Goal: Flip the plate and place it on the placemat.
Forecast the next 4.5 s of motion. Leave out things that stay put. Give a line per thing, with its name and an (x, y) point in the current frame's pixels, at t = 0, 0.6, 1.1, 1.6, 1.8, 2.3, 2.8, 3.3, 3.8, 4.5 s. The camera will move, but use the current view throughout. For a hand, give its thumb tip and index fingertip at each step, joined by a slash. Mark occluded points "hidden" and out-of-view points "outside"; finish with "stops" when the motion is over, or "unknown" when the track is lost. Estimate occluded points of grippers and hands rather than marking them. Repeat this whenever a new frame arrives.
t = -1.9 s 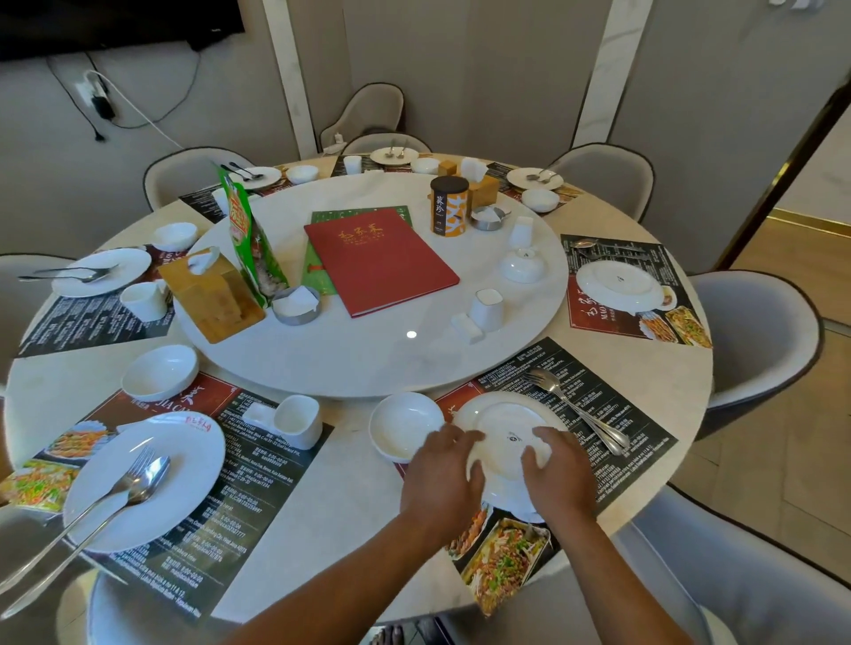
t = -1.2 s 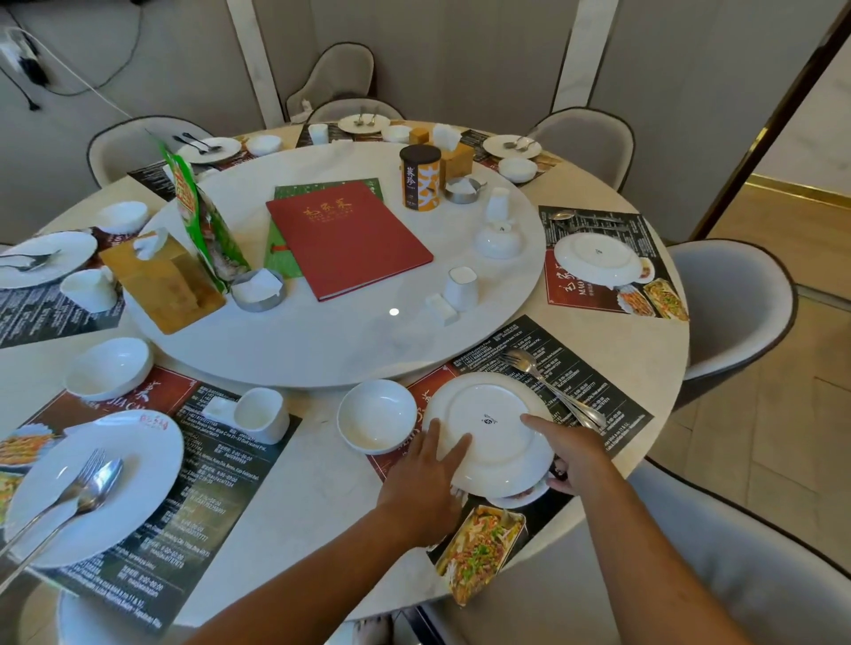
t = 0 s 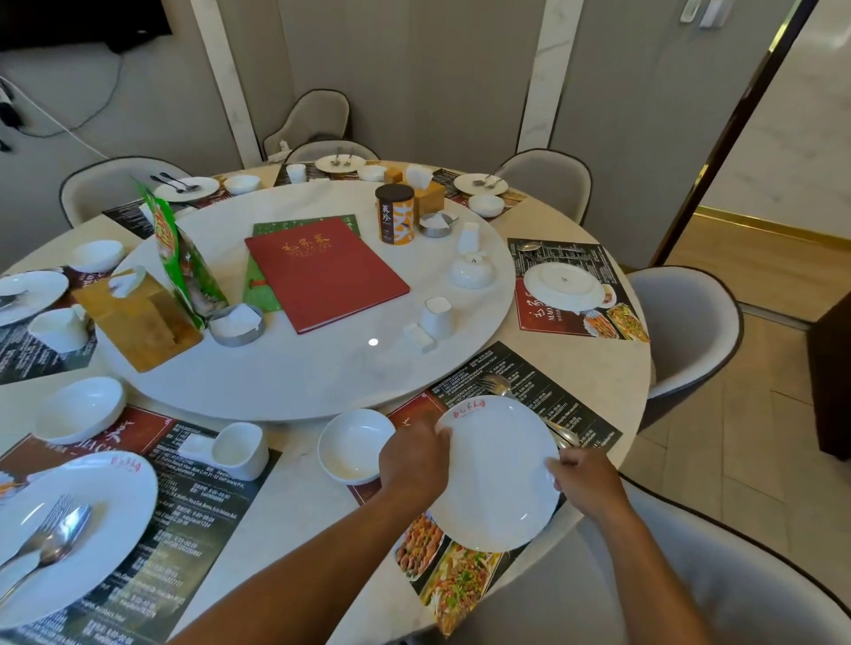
metal fork: (556, 434) (556, 434) (556, 434) (529, 418) (534, 425) (496, 498) (503, 514) stops
metal spoon: (503, 387) (503, 387) (503, 387) (503, 387) (503, 387) (503, 387) (503, 387) (503, 387) (523, 412) (528, 495)
left hand: (445, 422)/(439, 412) (429, 471)/(419, 435) (425, 489)/(416, 449) (418, 486)/(422, 491) stops
right hand: (548, 464)/(550, 483) (531, 460)/(530, 464) (539, 434)/(546, 427) (547, 429)/(544, 431) (548, 433)/(546, 433) (515, 517)/(522, 517) (520, 530)/(529, 532) (542, 457)/(551, 459) (539, 427)/(535, 431) (544, 512)/(538, 492)

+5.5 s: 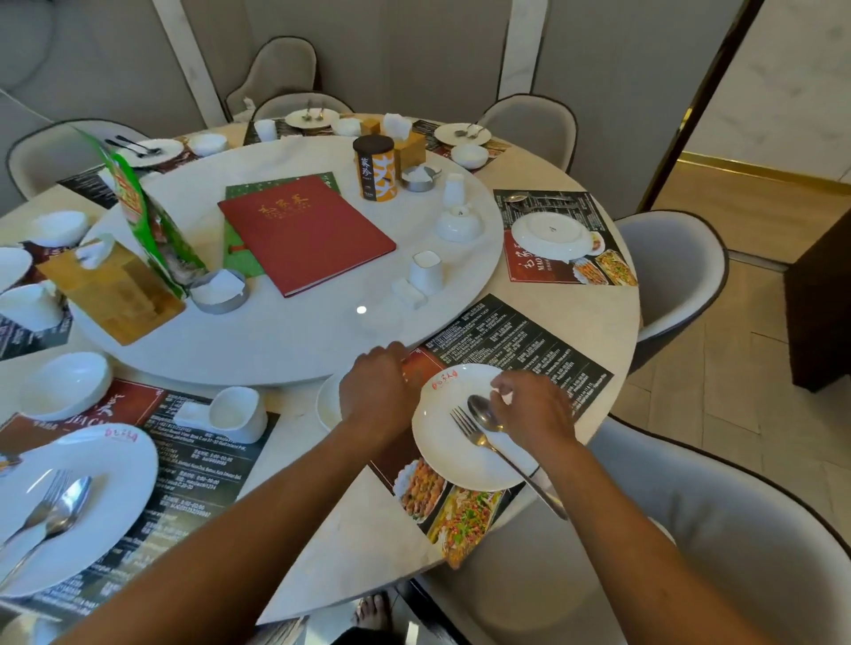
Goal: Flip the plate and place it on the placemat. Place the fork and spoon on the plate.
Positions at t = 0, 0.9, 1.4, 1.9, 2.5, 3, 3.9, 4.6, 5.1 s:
small white chopstick rest: (408, 293) (405, 299) (414, 316) (470, 335) stops
small white cup: (425, 271) (425, 271) (425, 271) (425, 271) (427, 267) (449, 269) (500, 308) stops
left hand: (421, 362)/(406, 348) (384, 334)/(369, 310) (385, 334)/(370, 308) (415, 330)/(403, 309) (411, 322)/(394, 298) (417, 320)/(401, 295) (432, 316)/(423, 292) (542, 331)/(533, 293) (748, 460)/(706, 392)
right hand: (495, 389)/(495, 379) (397, 318)/(402, 304) (389, 324)/(410, 308) (450, 343)/(477, 320) (411, 270)/(439, 237) (435, 268)/(463, 256) (483, 318)/(512, 295) (575, 344)/(606, 314) (795, 455)/(808, 407)

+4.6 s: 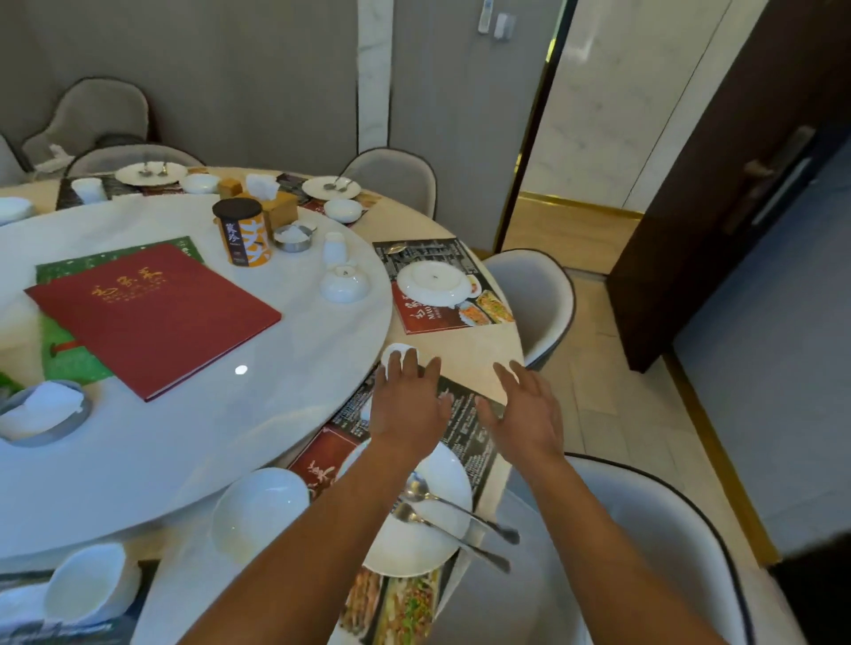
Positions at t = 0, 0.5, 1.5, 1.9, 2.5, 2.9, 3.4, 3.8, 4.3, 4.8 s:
left hand: (449, 393)/(434, 355) (635, 482)/(594, 429) (647, 356)/(612, 331) (629, 295)/(599, 276) (545, 246)/(520, 237) (520, 232)/(501, 227) (466, 229)/(450, 232) (446, 231)/(438, 237) (415, 245)/(398, 241) (381, 272)/(349, 254)
right hand: (480, 397)/(500, 363) (663, 466)/(660, 421) (659, 347)/(644, 320) (635, 290)/(618, 270) (555, 231)/(540, 219) (514, 218)/(495, 210) (460, 211)/(441, 209) (433, 227)/(415, 230) (403, 238)/(384, 241) (386, 258)/(372, 264)

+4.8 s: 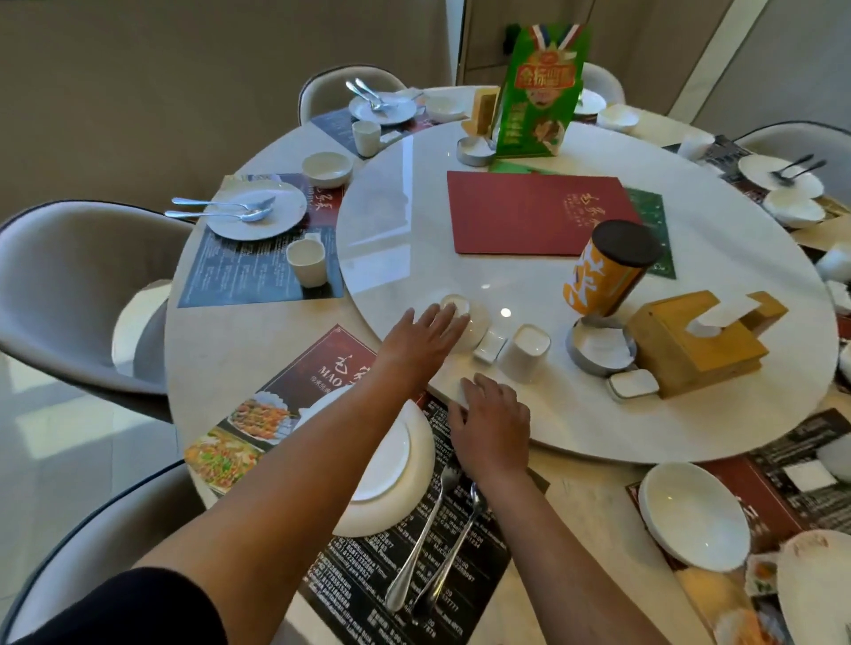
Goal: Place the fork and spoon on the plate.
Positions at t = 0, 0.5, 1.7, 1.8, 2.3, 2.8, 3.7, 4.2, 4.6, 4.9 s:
small white bowl: (461, 321) (429, 344) (336, 340) stops
white plate with red logo: (363, 459) (363, 459) (363, 459) (363, 459) (362, 456) (341, 475) (309, 533) (307, 487) (332, 495) (325, 491)
left hand: (427, 358)/(464, 306) (409, 367)/(441, 333) (307, 362)/(301, 356) (307, 359)/(300, 351) (317, 439)/(307, 416) (301, 555)/(298, 458) (239, 581)/(261, 523) (236, 442)/(235, 417) (241, 494)/(250, 475) (234, 467)/(251, 449)
right hand: (454, 402)/(464, 383) (449, 394)/(452, 384) (414, 394)/(412, 362) (413, 397)/(412, 362) (387, 440)/(403, 418) (356, 464)/(403, 430) (303, 620)/(307, 544) (337, 481)/(344, 463) (366, 497)/(377, 483) (355, 502)/(381, 494)

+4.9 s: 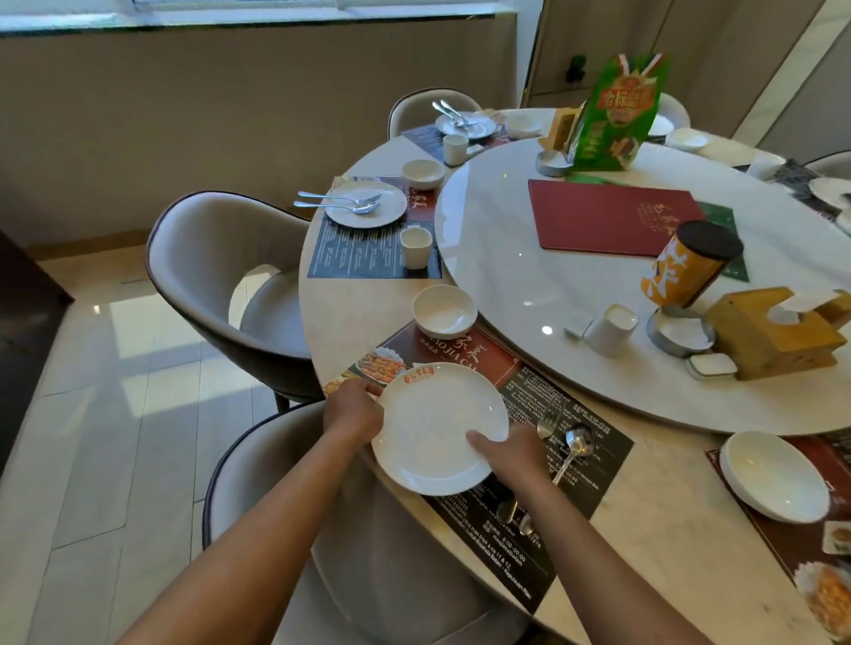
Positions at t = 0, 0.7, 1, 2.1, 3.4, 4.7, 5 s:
metal fork: (545, 428) (545, 428) (545, 428) (545, 442) (374, 444) (397, 466) (397, 466)
metal spoon: (561, 469) (561, 469) (561, 469) (561, 469) (561, 469) (577, 468) (567, 453)
left hand: (368, 399)/(378, 389) (366, 426)/(367, 399) (368, 427)/(372, 392) (518, 463)/(522, 463) (369, 447)/(375, 435) (565, 493)/(550, 477) (541, 476)/(542, 476)
right hand: (470, 435)/(487, 434) (495, 450)/(498, 418) (487, 470)/(496, 425) (570, 521)/(581, 484) (470, 473)/(497, 436) (579, 525)/(591, 491) (591, 514)/(589, 491)

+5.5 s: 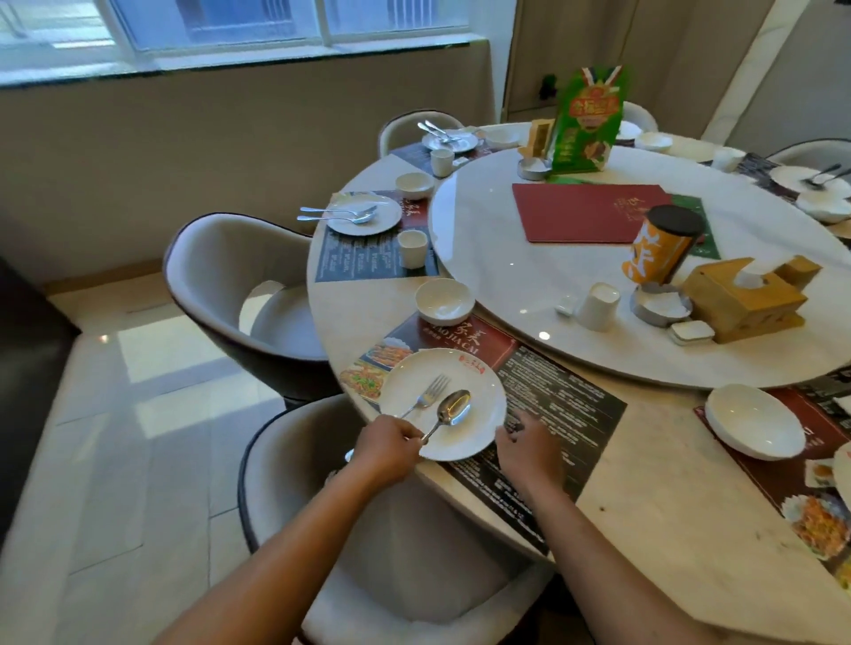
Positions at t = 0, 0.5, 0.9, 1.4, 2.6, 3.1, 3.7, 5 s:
metal spoon: (432, 430) (423, 435) (447, 414) stops
small white chopstick rest: (566, 306) (566, 306) (566, 306) (566, 306) (542, 363) (546, 375) (548, 375) (543, 369)
small white cup: (597, 306) (597, 306) (597, 306) (597, 306) (597, 306) (597, 306) (595, 312) (590, 383)
left hand: (415, 437)/(422, 435) (410, 446)/(414, 445) (446, 399)/(434, 387) (555, 324)/(549, 310) (521, 358)/(538, 347) (526, 361)/(547, 353) (526, 362)/(540, 351) (544, 416)/(539, 390)
right hand: (500, 426)/(515, 407) (490, 433)/(504, 408) (511, 407)/(525, 391) (592, 348)/(599, 337) (578, 402)/(591, 389) (602, 370)/(605, 369) (594, 321)/(603, 289) (585, 406)/(600, 369)

